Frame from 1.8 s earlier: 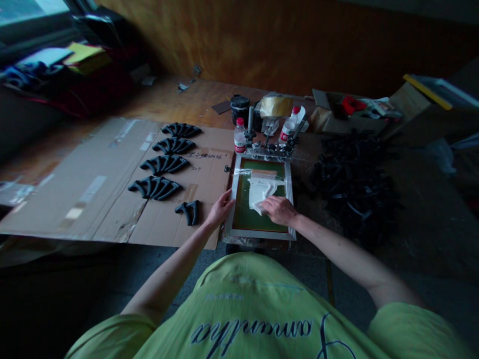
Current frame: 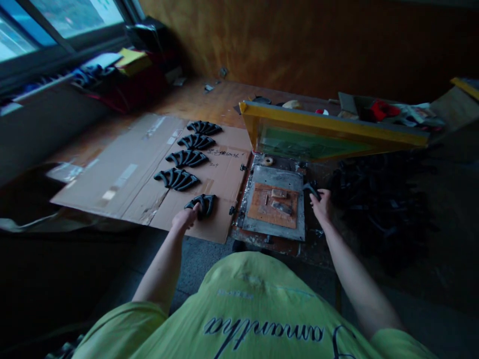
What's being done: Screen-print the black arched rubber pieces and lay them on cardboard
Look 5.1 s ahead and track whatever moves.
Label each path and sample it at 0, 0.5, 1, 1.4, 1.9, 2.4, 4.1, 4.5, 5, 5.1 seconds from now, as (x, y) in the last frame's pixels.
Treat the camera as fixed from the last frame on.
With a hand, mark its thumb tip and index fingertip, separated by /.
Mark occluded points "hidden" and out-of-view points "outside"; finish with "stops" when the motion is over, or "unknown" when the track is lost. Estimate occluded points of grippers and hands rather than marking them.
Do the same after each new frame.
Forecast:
hinged screen-printing frame: (313, 135) (311, 136) (274, 199) (273, 199) (275, 198) (308, 139) (311, 137) (280, 196) (273, 199) (273, 199)
small ink squeegee: hidden hidden (279, 176) (285, 201) (279, 178) hidden hidden (284, 164) (279, 190) (279, 205)
black arched rubber piece: (311, 189) (273, 199) hidden hidden hidden (274, 198) (184, 210) stops
left hand: (207, 196)/(207, 203) (237, 124)/(250, 130) (249, 199)/(244, 191) (248, 200)/(246, 193) (248, 198)/(245, 191) (241, 128)/(254, 133) (239, 133)/(246, 135) (243, 177)/(249, 181) (248, 198)/(246, 190) (249, 198)/(246, 191)
right hand: (309, 196)/(313, 191) (281, 203)/(274, 197) (287, 177)/(291, 165) (280, 207)/(277, 208) (275, 188)/(273, 177) (288, 197)/(293, 196) (274, 199)/(280, 201) unknown

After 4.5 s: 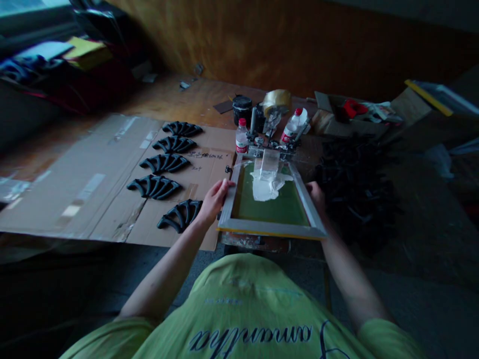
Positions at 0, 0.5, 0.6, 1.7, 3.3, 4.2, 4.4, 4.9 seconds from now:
hinged screen-printing frame: (268, 197) (261, 200) (262, 200) (291, 148) (303, 137) (303, 137) (303, 137) (296, 136)
small ink squeegee: (269, 165) (267, 192) (267, 206) hidden hidden hidden hidden hidden
nested bunch of black rubber arches: (189, 211) (189, 211) (189, 211) (189, 211) (189, 211) (153, 211) stops
black arched rubber piece: (177, 215) (177, 215) (177, 215) (177, 215) (177, 215) (138, 211) (137, 210) (137, 215)
black arched rubber piece: (168, 221) (168, 221) (168, 221) (168, 221) (168, 221) (127, 213) (127, 212) (128, 217)
black arched rubber piece: hidden hidden hidden (264, 201) (160, 228) (119, 217) stops
black arched rubber piece: hidden hidden hidden hidden (318, 192) (261, 199) stops
left hand: (228, 181)/(235, 184) (236, 201)/(233, 193) (236, 201)/(233, 193) (226, 138)/(237, 143) (188, 224)/(178, 221) (156, 225)/(149, 215) (162, 219)/(151, 208) (219, 127)/(232, 132)

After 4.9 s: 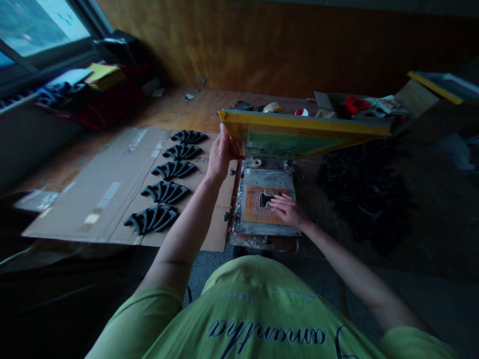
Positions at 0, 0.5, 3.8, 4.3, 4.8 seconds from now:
hinged screen-printing frame: (296, 135) (268, 201) (293, 134) stops
black arched rubber piece: (266, 200) hidden (205, 218) (207, 216) (211, 213)
black arched rubber piece: hidden hidden hidden (340, 210) (323, 200)
left hand: (222, 131)/(234, 136) (243, 202)/(238, 194) (215, 222)/(206, 228) (215, 222)/(208, 224) (216, 219)/(210, 224)
right hand: (274, 209)/(270, 206) (276, 177)/(279, 161) (345, 211)/(359, 216) (336, 207)/(339, 207) (329, 203)/(330, 197)

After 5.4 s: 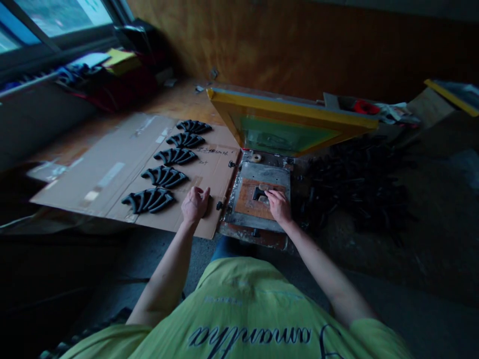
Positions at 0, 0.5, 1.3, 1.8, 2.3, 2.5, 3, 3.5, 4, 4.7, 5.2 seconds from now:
hinged screen-printing frame: (283, 126) (282, 135) (258, 193) (259, 193) (282, 134) (285, 124) (285, 124) (285, 124) (285, 124) (261, 194) (261, 194)
small ink squeegee: hidden hidden (266, 196) (268, 191) hidden hidden hidden hidden hidden (267, 181) (266, 198)
black arched rubber piece: (260, 193) (259, 194) hidden hidden (263, 195) (260, 193) (187, 196) hidden hidden (191, 199) (191, 199)
black arched rubber piece: hidden hidden hidden hidden hidden hidden hidden (301, 186) (258, 192) hidden hidden
left hand: (208, 189)/(203, 193) (214, 120)/(234, 132) (235, 195)/(232, 187) (235, 194)/(232, 185) (221, 128)/(234, 131) (239, 161)/(246, 168) (198, 197)/(198, 206) unknown
right hand: (269, 197)/(263, 192) (258, 209)/(255, 204) (267, 197)/(261, 200) (259, 196)/(258, 193) (286, 179)/(290, 183) (265, 195)/(269, 196) (314, 198)/(304, 192) (292, 195)/(295, 189) (262, 197)/(258, 190) (262, 188)/(262, 186) (264, 199)/(260, 199)

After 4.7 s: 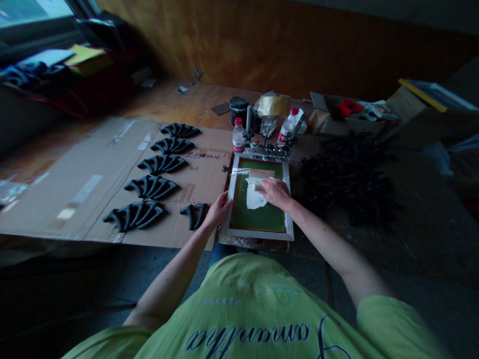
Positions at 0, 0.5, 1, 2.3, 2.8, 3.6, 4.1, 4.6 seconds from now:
hinged screen-printing frame: (258, 197) (258, 197) (267, 183) (290, 127) (285, 130) (259, 197) (260, 196) (275, 168)
small ink squeegee: (263, 184) (264, 201) (267, 154) hidden hidden (262, 198) (266, 201) (267, 150)
black arched rubber piece: hidden hidden hidden (300, 192) (256, 200) hidden hidden (168, 222)
left hand: (233, 201)/(229, 193) (232, 200)/(229, 194) (217, 165)/(230, 170) (191, 212)/(184, 227) (211, 127)/(228, 132) (232, 202)/(229, 194) (232, 200)/(230, 194) (214, 149)/(228, 155)
right hand: (260, 192)/(260, 190) (263, 203)/(259, 204) (296, 155)/(296, 155) (302, 195)/(300, 185) (268, 201)/(260, 195) (263, 200)/(260, 200) (260, 203)/(258, 201) unknown

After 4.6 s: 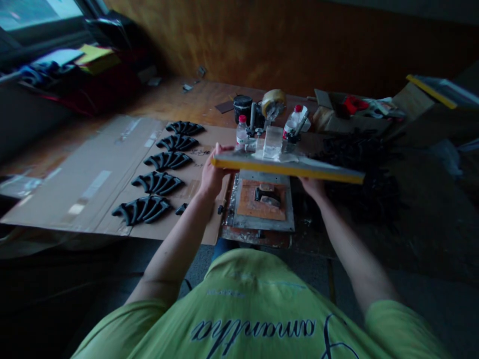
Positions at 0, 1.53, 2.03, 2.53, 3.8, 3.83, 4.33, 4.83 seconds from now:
hinged screen-printing frame: (278, 165) (292, 121) (274, 175) (263, 193) (290, 125) stops
small ink squeegee: (273, 142) (273, 142) (273, 142) (266, 179) hidden hidden hidden hidden
black arched rubber piece: hidden (278, 195) (266, 199) hidden (265, 194) (265, 195) (230, 201) (171, 223)
left hand: (220, 144)/(233, 151) (214, 167)/(217, 174) (218, 154)/(232, 158) (234, 195)/(231, 188) (221, 126)/(234, 129) (221, 124)/(234, 127) (236, 200)/(238, 207) (180, 218)/(181, 228)

